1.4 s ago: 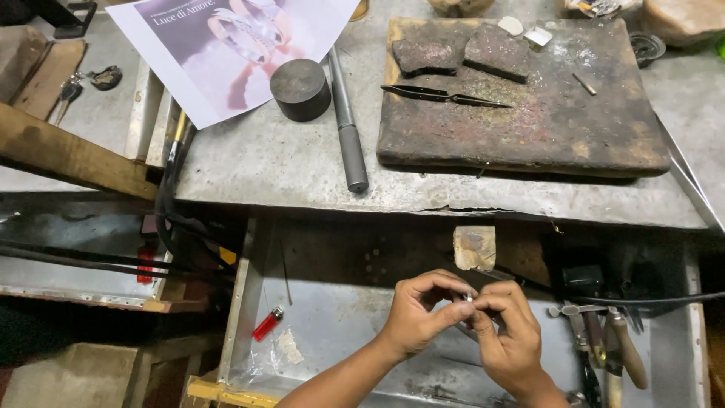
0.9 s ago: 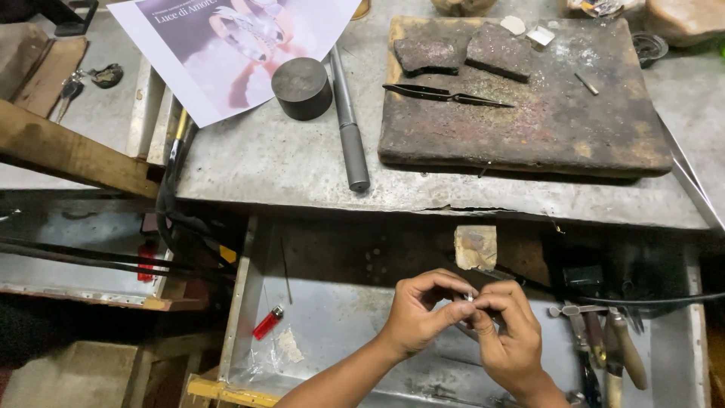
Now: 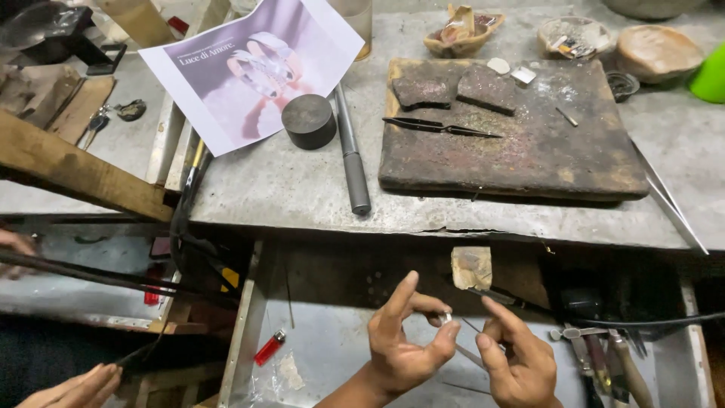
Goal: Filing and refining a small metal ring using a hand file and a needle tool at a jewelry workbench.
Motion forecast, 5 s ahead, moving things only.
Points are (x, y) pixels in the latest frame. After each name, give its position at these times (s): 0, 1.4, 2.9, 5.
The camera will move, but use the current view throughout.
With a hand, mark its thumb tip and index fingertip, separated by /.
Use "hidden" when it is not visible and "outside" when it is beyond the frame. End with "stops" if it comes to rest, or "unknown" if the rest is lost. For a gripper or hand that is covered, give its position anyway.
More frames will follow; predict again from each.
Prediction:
small silver ring: (445, 317) (446, 378) (440, 379) hidden
left hand: (454, 324)/(411, 275) (440, 387)/(492, 283) (437, 386)/(489, 283) (234, 58)/(250, 49)
right hand: (483, 335)/(491, 298) (511, 362)/(498, 269) (513, 360)/(501, 265) unknown

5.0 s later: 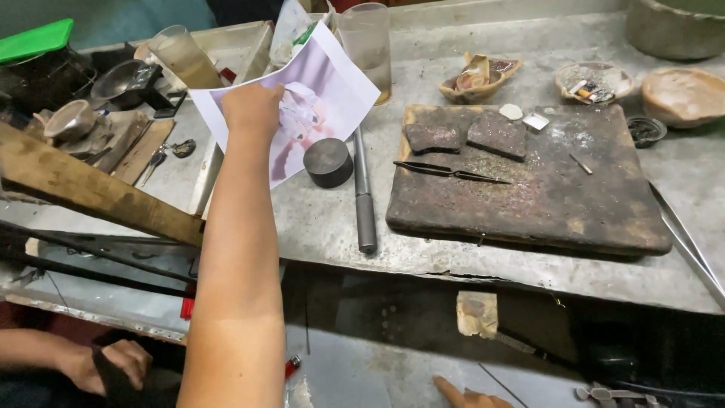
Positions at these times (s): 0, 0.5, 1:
left hand: (267, 105)/(282, 96) (261, 108)/(285, 94) (263, 103)/(295, 63)

